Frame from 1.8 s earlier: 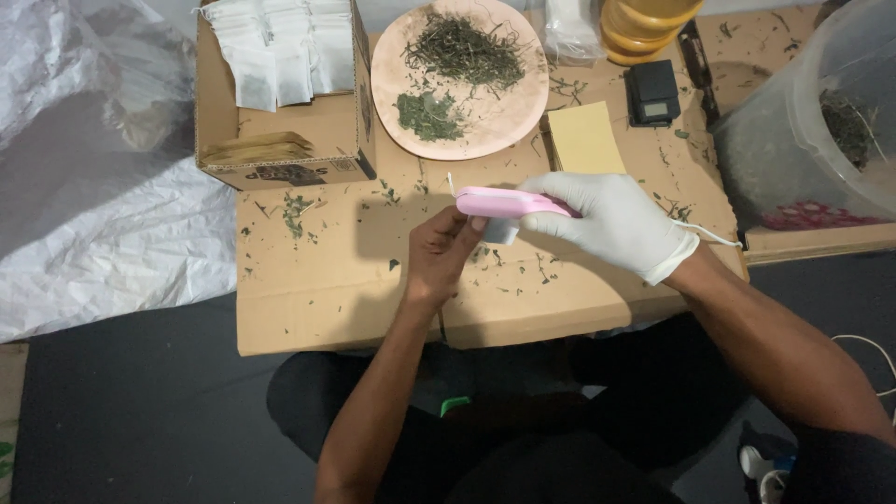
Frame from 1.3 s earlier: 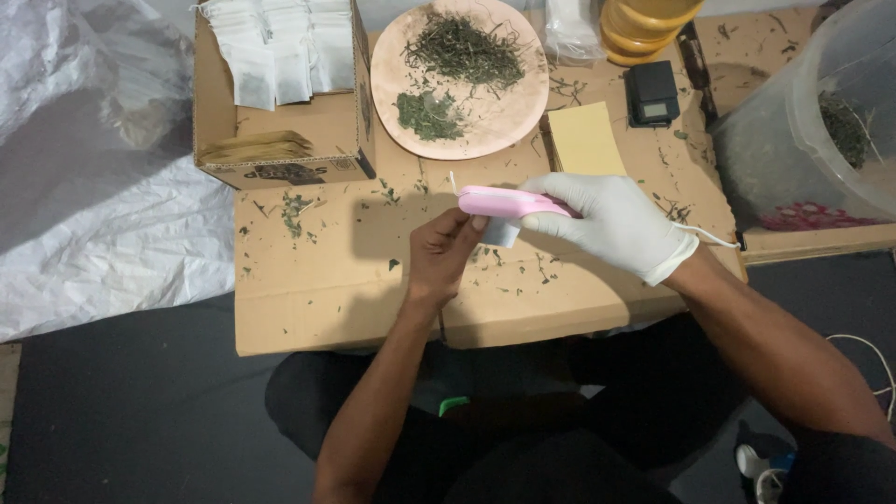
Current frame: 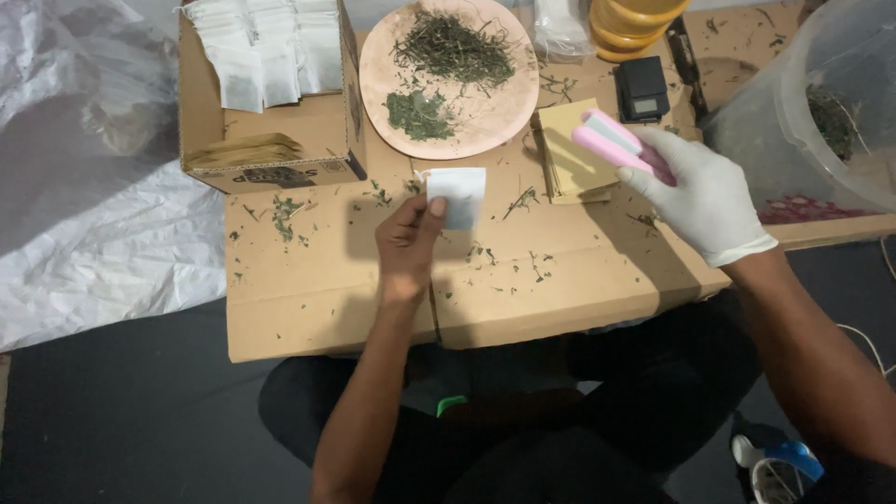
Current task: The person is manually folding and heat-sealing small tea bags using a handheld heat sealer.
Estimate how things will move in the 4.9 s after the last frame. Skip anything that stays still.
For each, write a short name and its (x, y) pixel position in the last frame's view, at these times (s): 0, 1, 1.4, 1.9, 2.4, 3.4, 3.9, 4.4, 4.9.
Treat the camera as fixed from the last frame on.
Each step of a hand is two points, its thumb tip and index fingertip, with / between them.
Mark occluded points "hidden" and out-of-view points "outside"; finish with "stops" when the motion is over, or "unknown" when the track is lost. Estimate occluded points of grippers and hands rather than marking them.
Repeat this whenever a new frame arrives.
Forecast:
pink handheld heat sealer: (624, 148) (654, 168) (653, 169) (654, 170) (665, 180) stops
white tea bag: (455, 197) (446, 195) (444, 194) stops
left hand: (441, 208)/(447, 198) (431, 206)/(438, 193) (429, 205)/(436, 195) (428, 204)/(436, 195) (419, 197)/(428, 192) stops
right hand: (630, 179)/(639, 130) (641, 186)/(668, 176) (636, 191)/(669, 184) (635, 186)/(664, 173) (595, 199)/(591, 140) (582, 198)/(582, 191) (592, 189)/(588, 179) (593, 195)/(591, 187) (596, 184)/(599, 180)

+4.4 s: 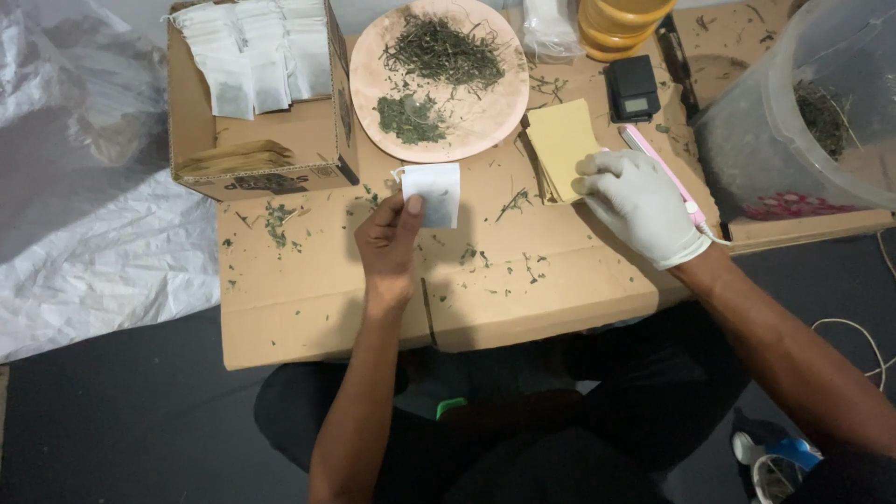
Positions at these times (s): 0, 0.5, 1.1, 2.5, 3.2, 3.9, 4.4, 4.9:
white tea bag: (431, 196) (431, 196) (440, 201) (485, 237) (478, 235) (475, 230) (516, 185) (508, 242)
tan paper envelope: (566, 144) (565, 143) (574, 139) (470, 259) (466, 257) (467, 252) (431, 224) (479, 207)
left hand: (413, 198)/(423, 193) (412, 199)/(424, 195) (421, 214)/(426, 204) (468, 241)/(478, 233) (463, 236)/(474, 231) (462, 229)/(470, 222) (410, 205)/(418, 204) (475, 230)/(474, 212)
right hand: (586, 195)/(584, 187) (589, 184)/(591, 180) (618, 152)/(607, 140) (497, 217)/(471, 145) (492, 224)/(463, 167) (489, 220)/(486, 206) (542, 174)/(518, 177) (508, 224)/(494, 215)

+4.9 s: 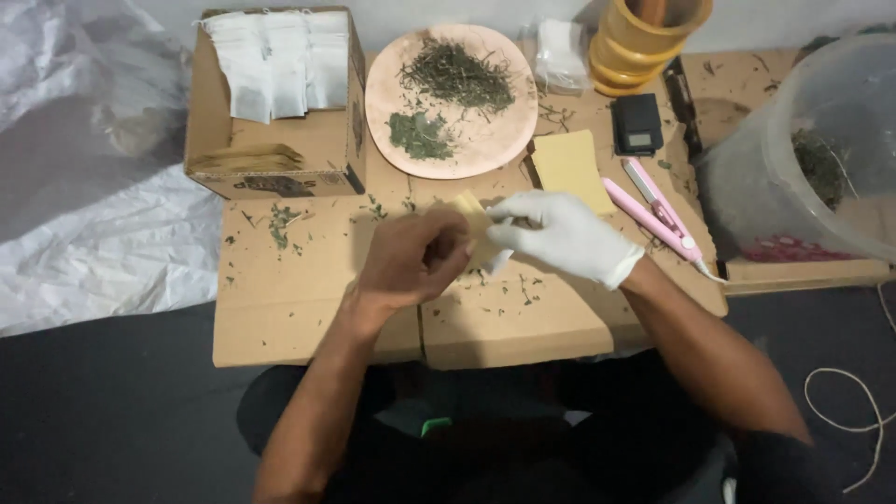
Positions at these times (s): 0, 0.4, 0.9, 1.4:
white tea bag: (498, 260) (518, 243) (527, 255) (535, 267)
tan paper envelope: (472, 224) (488, 206) (497, 209) (505, 226)
left hand: (466, 246)/(466, 229) (493, 219)/(471, 220) (490, 204)/(480, 220) (496, 231)/(475, 244)
right hand: (499, 243)/(487, 233) (501, 219)/(505, 219) (508, 213)/(519, 220) (508, 230)/(530, 225)

